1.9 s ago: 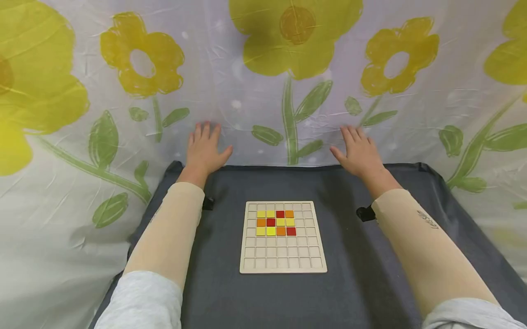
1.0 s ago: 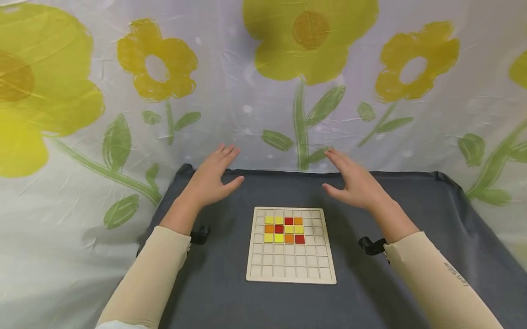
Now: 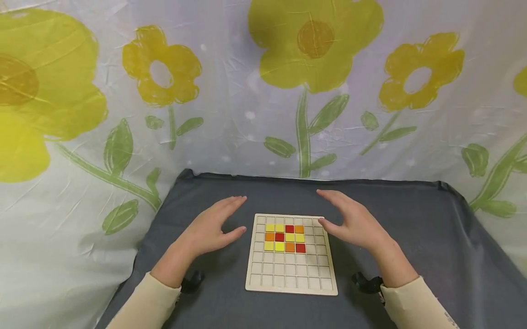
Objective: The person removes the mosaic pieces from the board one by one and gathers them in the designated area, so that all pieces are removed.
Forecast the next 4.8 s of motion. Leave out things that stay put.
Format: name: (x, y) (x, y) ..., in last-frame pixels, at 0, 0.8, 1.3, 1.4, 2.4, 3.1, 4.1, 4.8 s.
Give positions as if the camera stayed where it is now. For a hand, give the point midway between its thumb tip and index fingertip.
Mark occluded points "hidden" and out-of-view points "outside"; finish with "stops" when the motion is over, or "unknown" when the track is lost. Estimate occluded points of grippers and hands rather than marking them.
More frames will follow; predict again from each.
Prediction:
red square mosaic tile: (301, 248) (301, 248) (301, 248) (301, 248) (301, 248) (300, 247) (304, 244) (318, 227)
left hand: (240, 212) (245, 237) (249, 244) stops
right hand: (311, 205) (303, 222) (295, 238) (295, 240) (298, 248) (298, 248) (300, 245) (314, 229)

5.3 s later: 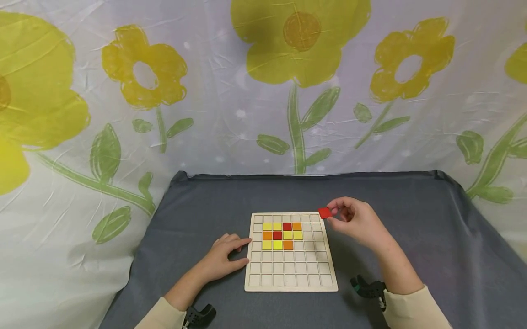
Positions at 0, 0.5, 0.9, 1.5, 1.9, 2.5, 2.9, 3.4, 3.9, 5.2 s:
red square mosaic tile: (325, 213) (334, 207) (340, 204) (349, 203) (349, 208) (342, 217) (340, 220) stops
right hand: (321, 215) (330, 209) (336, 206) (345, 205) (343, 209) (337, 216) (335, 220) (335, 221) (337, 217) (328, 198)

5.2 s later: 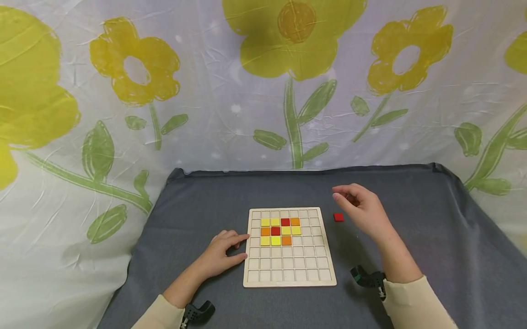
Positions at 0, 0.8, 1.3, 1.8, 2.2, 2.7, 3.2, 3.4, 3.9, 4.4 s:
right hand: (325, 193) (294, 213) (281, 229) (281, 240) (283, 241) (283, 241) (283, 242) (283, 241) (284, 241) (288, 232)

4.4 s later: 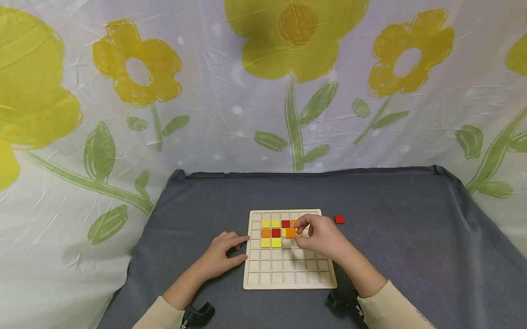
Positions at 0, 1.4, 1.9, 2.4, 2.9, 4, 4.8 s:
orange square mosaic tile: (291, 233) (333, 200) (346, 197) (357, 201) (357, 214) stops
right hand: (289, 233) (330, 203) (343, 198) (352, 202) (353, 214) (352, 215) (346, 192)

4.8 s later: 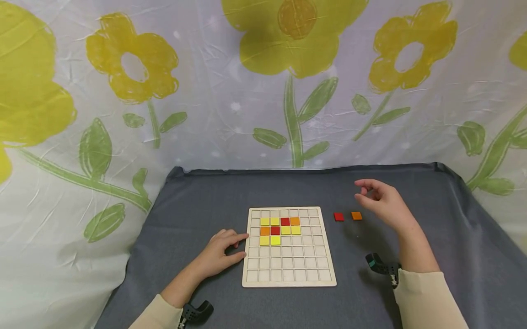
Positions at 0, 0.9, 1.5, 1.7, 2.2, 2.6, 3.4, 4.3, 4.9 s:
right hand: (346, 190) (314, 197) (281, 216) (275, 223) (270, 237) (273, 240) (272, 240) (272, 240) (273, 235)

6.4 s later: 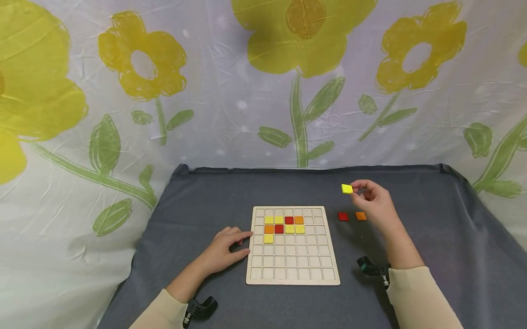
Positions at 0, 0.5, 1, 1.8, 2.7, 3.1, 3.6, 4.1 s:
yellow square mosaic tile: (348, 188) (363, 190) (374, 194) (382, 209) (379, 214) (379, 214) (379, 214) hidden
right hand: (342, 191) (359, 191) (370, 195) (377, 209) (377, 210) (375, 199) (353, 192) (329, 196)

